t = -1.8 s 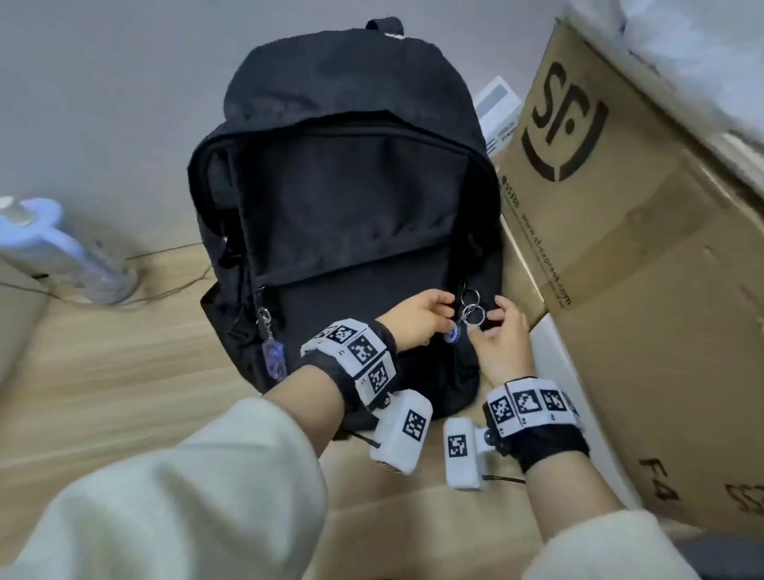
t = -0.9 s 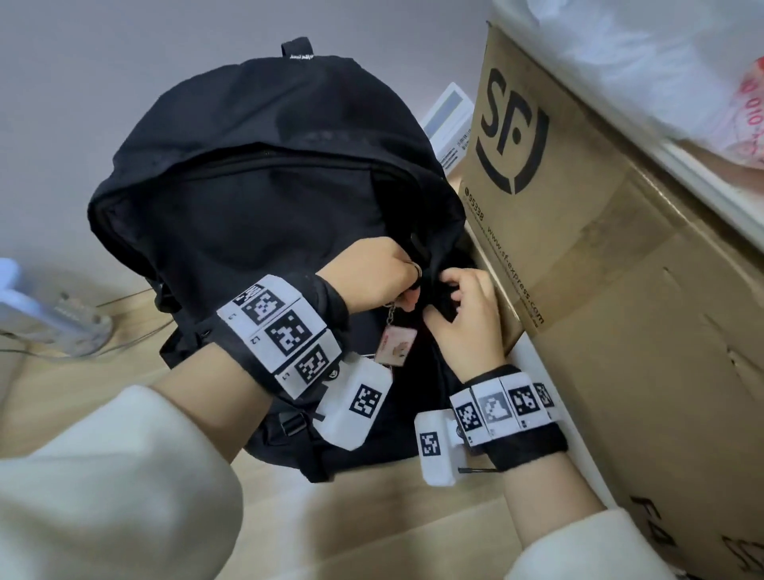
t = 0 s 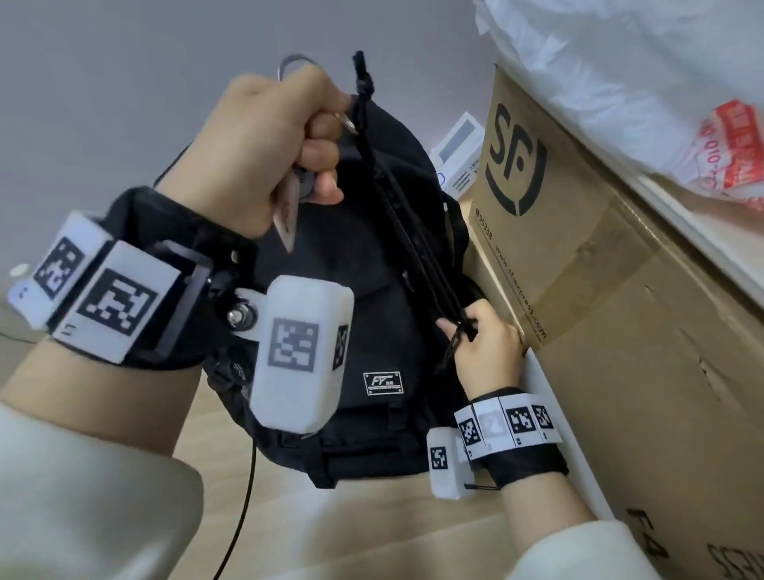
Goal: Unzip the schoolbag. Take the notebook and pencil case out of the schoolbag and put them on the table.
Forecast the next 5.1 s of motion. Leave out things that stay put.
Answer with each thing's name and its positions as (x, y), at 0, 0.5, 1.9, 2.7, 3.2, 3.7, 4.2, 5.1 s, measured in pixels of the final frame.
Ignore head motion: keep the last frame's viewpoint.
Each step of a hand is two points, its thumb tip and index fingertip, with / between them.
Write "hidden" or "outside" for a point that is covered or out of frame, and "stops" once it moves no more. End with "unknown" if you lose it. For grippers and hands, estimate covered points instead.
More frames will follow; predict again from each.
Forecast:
black backpack: (352, 275) (329, 286) (343, 285) (362, 283) (368, 280) (369, 283) (371, 322) (371, 322)
lavender notebook: hidden hidden hidden (350, 273) (350, 273) (350, 282) (286, 254) (174, 478)
left hand: (345, 100)/(326, 122) (364, 140)/(335, 186) (175, 273)/(138, 305) (229, 251)/(242, 187) (329, 340)/(336, 308) (333, 397)/(339, 299) (273, 282)/(261, 245) (142, 478)/(138, 475)
right hand: (439, 319)/(457, 321) (412, 250)/(415, 202) (216, 175)/(209, 198) (251, 309)/(270, 323) (333, 318)/(335, 314) (380, 268)/(378, 251) (293, 198)/(278, 205) (302, 313)/(306, 314)

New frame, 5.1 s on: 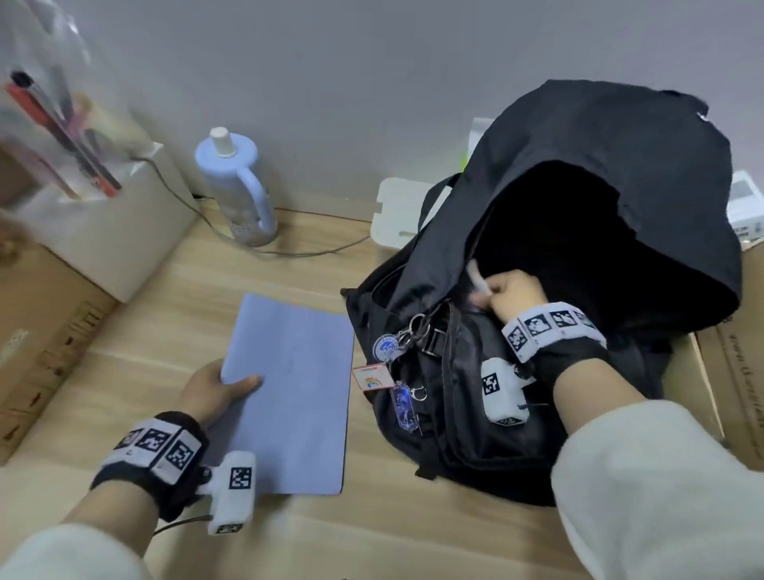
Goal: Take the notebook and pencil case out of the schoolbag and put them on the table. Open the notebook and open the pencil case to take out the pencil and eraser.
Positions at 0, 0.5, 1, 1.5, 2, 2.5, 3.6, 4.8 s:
lavender notebook: (286, 395) (253, 405) (180, 435) (200, 437) (241, 457) (226, 462) (185, 450) (116, 455)
translucent mesh pencil case: (477, 279) (530, 266) (185, 265) (235, 303) (235, 303) (235, 303) (235, 303) (223, 295)
left hand: (260, 381)/(250, 374) (220, 387)/(213, 371) (160, 414)/(169, 397) (186, 422)/(191, 406) (218, 436)/(199, 420) (233, 439)/(227, 429) (185, 493)/(188, 390) (194, 346)/(204, 330)
right hand: (467, 298)/(469, 301) (601, 276)/(573, 290) (199, 290)/(178, 274) (280, 349)/(276, 328) (306, 455)/(311, 423) (303, 442)/(293, 422) (246, 440)/(267, 388) (202, 351)/(200, 338)

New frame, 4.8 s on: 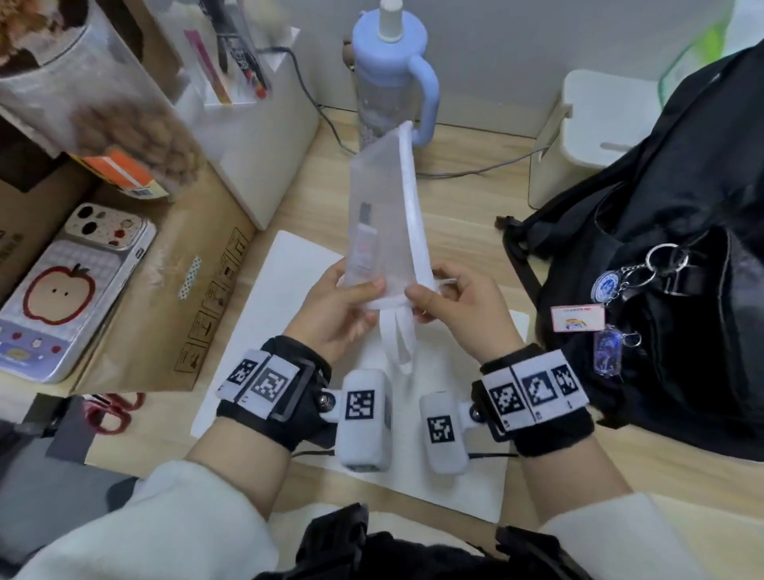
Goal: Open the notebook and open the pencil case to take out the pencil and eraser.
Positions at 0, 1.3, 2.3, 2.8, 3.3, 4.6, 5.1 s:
translucent mesh pencil case: (386, 221) (387, 264) (409, 333) (407, 336) (443, 356) (421, 258) (423, 216)
sharpened green pencil: hidden hidden (403, 366) (403, 366) (403, 366) (540, 392) (551, 465)
small white eraser: (363, 249) hidden (407, 332) (455, 315) (559, 464) (573, 476) (573, 476)
left hand: (383, 279)/(373, 261) (397, 270)/(409, 247) (388, 391)/(389, 306) (388, 388)/(386, 306) (402, 407)/(409, 323) (379, 297)/(382, 245) (382, 251)/(386, 239)
right hand: (406, 285)/(408, 270) (411, 245)/(408, 268) (431, 316)/(418, 318) (461, 327)/(448, 301) (558, 470)/(528, 454) (562, 371)/(590, 363) (548, 418)/(553, 413)

